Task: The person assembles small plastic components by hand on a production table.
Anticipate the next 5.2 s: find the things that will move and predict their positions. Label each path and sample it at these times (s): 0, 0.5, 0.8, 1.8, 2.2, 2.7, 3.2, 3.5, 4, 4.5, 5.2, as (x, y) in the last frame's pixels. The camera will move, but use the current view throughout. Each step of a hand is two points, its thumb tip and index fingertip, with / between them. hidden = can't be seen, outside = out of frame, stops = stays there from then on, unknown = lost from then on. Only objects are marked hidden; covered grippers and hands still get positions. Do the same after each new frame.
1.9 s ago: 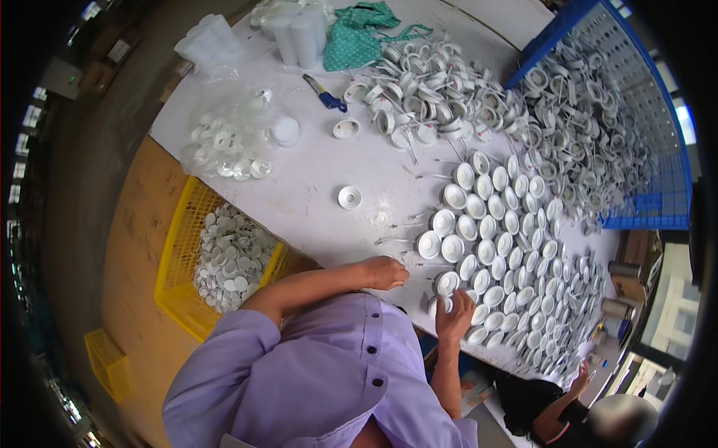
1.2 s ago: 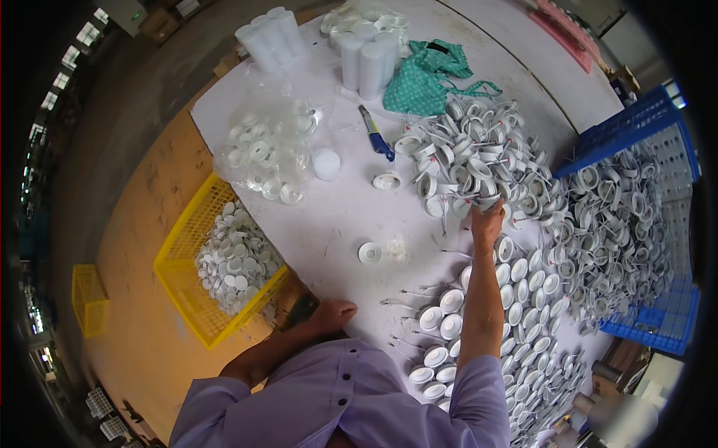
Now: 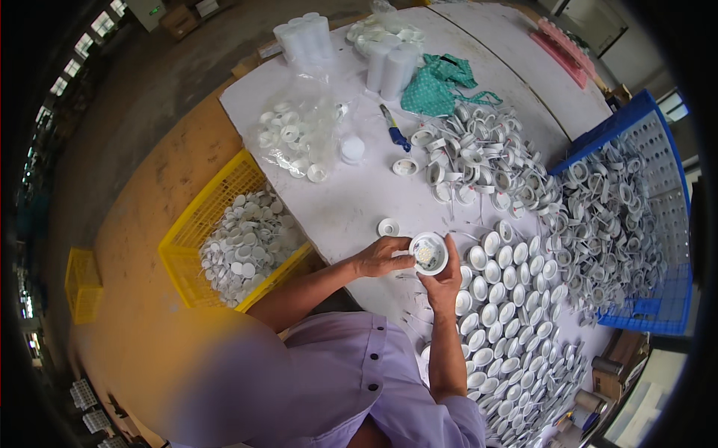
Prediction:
white round lamp housing with wire: (427, 253) (380, 277) (354, 268) (364, 259) (378, 267) (383, 269) (385, 271) (385, 272) (387, 275) (416, 306) (439, 315)
white reflector cup: (388, 228) (388, 228) (388, 228) (376, 262) (381, 266) (385, 269) (387, 271) (386, 272) (388, 275) (416, 306) (439, 316)
left hand: (413, 265)/(424, 248) (369, 281)/(378, 283) (351, 275)/(356, 273) (365, 266)/(369, 266) (374, 271)/(379, 270) (377, 273)/(383, 270) (378, 274)/(383, 271) (377, 274)/(383, 270) (380, 277)/(386, 273) (402, 308)/(402, 300) (401, 301)/(400, 299)
right hand: (416, 274)/(445, 238) (392, 296)/(403, 258) (393, 246)/(409, 227) (374, 279)/(388, 248) (386, 281)/(405, 256) (395, 274)/(400, 268) (397, 275)/(403, 271) (395, 276)/(403, 272) (394, 279)/(401, 276) (402, 315)/(426, 296) (426, 321)/(451, 314)

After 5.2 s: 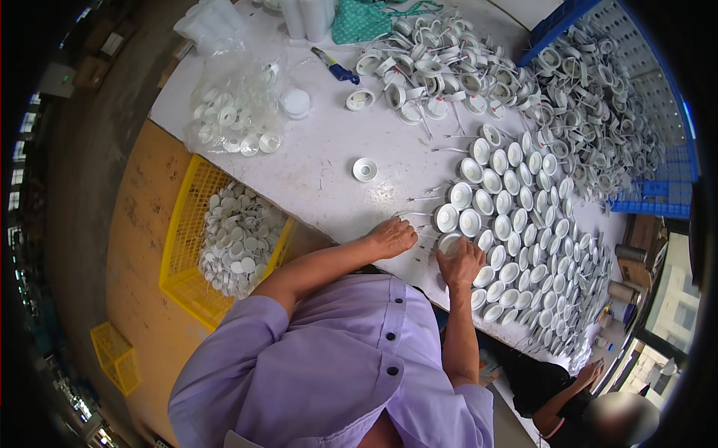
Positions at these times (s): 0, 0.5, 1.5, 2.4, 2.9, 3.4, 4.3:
white round lamp housing with wire: hidden hidden (494, 128) (325, 222) (327, 214) (334, 218) (352, 215)
white reflector cup: (365, 169) (365, 169) (365, 169) (374, 163) (391, 163) (337, 226) (347, 219)
left hand: (407, 240)/(405, 239) (399, 233)/(401, 231) (408, 201)/(406, 179) (327, 230)/(329, 225) (332, 226)/(332, 220) (337, 230)/(340, 227) (348, 228)/(351, 218)
right hand: (440, 253)/(464, 239) (460, 242)/(476, 231) (479, 136)/(505, 115) (376, 177)/(381, 151) (387, 162)/(393, 142) (348, 237)/(344, 203) (361, 218)/(364, 203)

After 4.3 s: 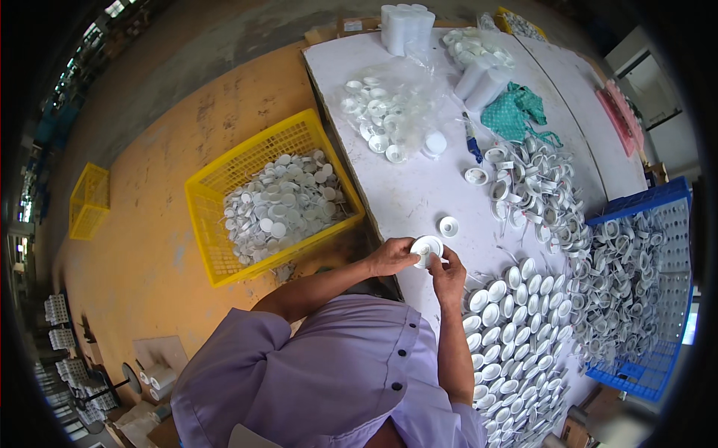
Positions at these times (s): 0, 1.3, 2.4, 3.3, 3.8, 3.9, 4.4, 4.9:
white round lamp housing with wire: (426, 251) (443, 269) (467, 271) (503, 263) stops
white round lamp housing with wire: hidden (514, 199) (514, 199) (514, 199) (510, 201) (513, 198) (494, 192) (441, 203)
white reflector cup: (426, 251) (442, 269) (465, 271) (501, 263) hidden hidden hidden hidden
left hand: (420, 258)/(423, 253) (431, 275)/(436, 273) (453, 277)/(453, 275) (459, 265)/(460, 262) (458, 263)/(461, 258) (457, 260)/(459, 255) (473, 187)/(480, 204) (433, 219)/(436, 216)
right hand: (432, 258)/(438, 249) (424, 282)/(461, 260) (449, 283)/(480, 261) (488, 275)/(506, 258) (496, 227)/(500, 229) (498, 224)/(499, 226) (481, 230)/(483, 230) (419, 246)/(417, 246)

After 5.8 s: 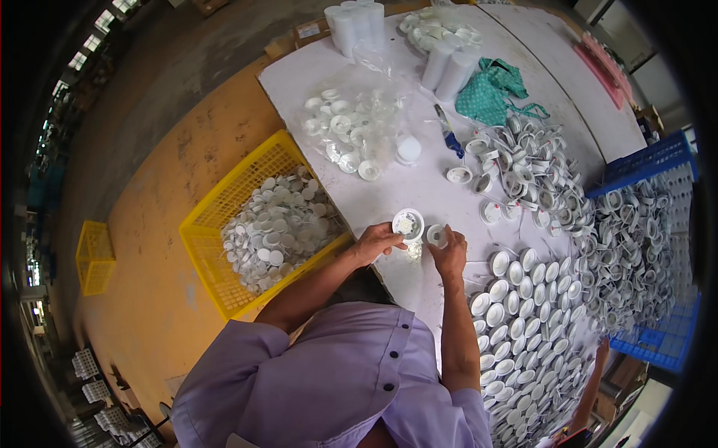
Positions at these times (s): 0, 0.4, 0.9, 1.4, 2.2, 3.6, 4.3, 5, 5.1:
white round lamp housing with wire: (407, 225) (409, 227) (415, 235) (416, 243) (421, 242) (422, 249) (436, 265) (533, 260) (549, 254)
white reflector cup: (438, 235) (443, 236) (449, 239) (445, 228) (447, 229) (422, 249) (435, 265) (532, 260) (548, 254)
left hand: (401, 237)/(406, 232) (402, 239)/(407, 235) (411, 242)/(414, 242) (419, 249)/(421, 239) (427, 248)/(427, 239) (415, 253)/(421, 249) (426, 273)/(431, 266) (476, 264)/(477, 255) (478, 257)/(479, 248)
right hand: (430, 247)/(447, 226) (437, 249)/(455, 230) (437, 250)/(455, 232) (445, 233)/(438, 224) (443, 236)/(441, 226) (430, 252)/(433, 249) (439, 274)/(448, 268) (517, 268)/(538, 254) (533, 261)/(553, 250)

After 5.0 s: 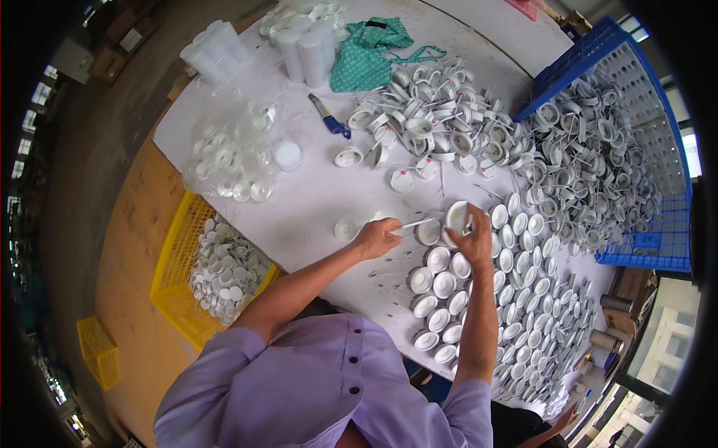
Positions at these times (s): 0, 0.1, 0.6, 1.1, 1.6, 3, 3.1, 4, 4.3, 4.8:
white round lamp housing with wire: (459, 218) (481, 203) (490, 197) stops
white round lamp housing with wire: hidden hidden (488, 168) (487, 168) (504, 164) (366, 237) (361, 238) (315, 254) (313, 254) (327, 250)
white reflector cup: (459, 218) (481, 203) (490, 197) (488, 201) (488, 201) hidden hidden hidden hidden hidden
white reflector cup: (346, 230) (346, 230) (346, 230) (346, 230) (346, 230) (346, 230) (346, 230) (352, 228) (354, 226) (342, 245)
left hand: (401, 241)/(401, 231) (401, 234)/(400, 223) (387, 255)/(389, 250) (376, 262)/(377, 258) (389, 265)/(392, 261) (354, 260)/(363, 247) (351, 258)/(358, 245) (312, 269)/(316, 261) (311, 269)/(315, 263) (323, 265)/(326, 256)
right hand: (450, 230)/(470, 207) (469, 214)/(489, 194) (480, 209)/(497, 194) (488, 168)/(493, 167) (521, 167)/(514, 167) (375, 253)/(380, 229) (372, 254)/(376, 230) (353, 240)/(364, 216) (353, 239)/(362, 215) (341, 264)/(348, 233)

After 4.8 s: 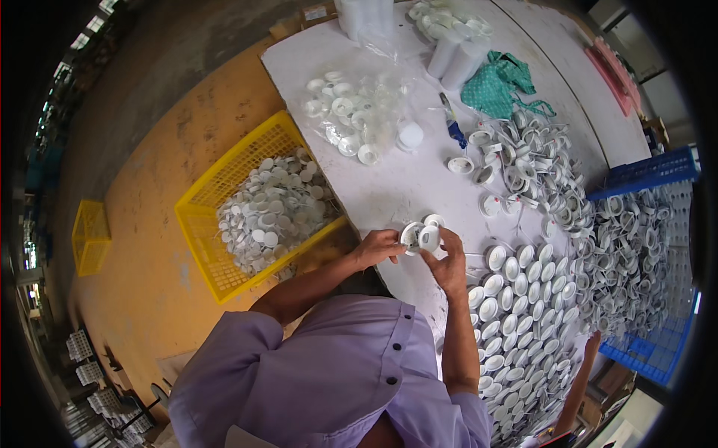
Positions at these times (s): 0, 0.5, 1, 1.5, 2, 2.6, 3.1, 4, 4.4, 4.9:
white round lamp housing with wire: (413, 236) (424, 241) (431, 244) (435, 246) (447, 250) (552, 242) (538, 234) stops
white round lamp housing with wire: hidden hidden (549, 228) (549, 228) (549, 228) (549, 228) (549, 228) (546, 228) (550, 232) (483, 242)
white reflector cup: (429, 237) (424, 241) (431, 245) (434, 246) (445, 250) (550, 243) (537, 235) stops
left hand: (406, 248)/(408, 241) (414, 248)/(415, 248) (422, 249)/(423, 250) (422, 248)/(423, 247) (436, 254)/(432, 255) (434, 254)/(434, 249) (429, 257)/(430, 254) (427, 257)/(428, 254) (483, 250)/(483, 263) (469, 227)/(481, 253)
right hand: (421, 254)/(440, 230) (428, 252)/(442, 232) (439, 247)/(439, 244) (443, 251)/(445, 249) (435, 266)/(459, 237) (537, 248)/(554, 233) (524, 243)/(540, 229) (559, 226)/(556, 227) (550, 249)/(550, 243) (456, 277)/(463, 269)

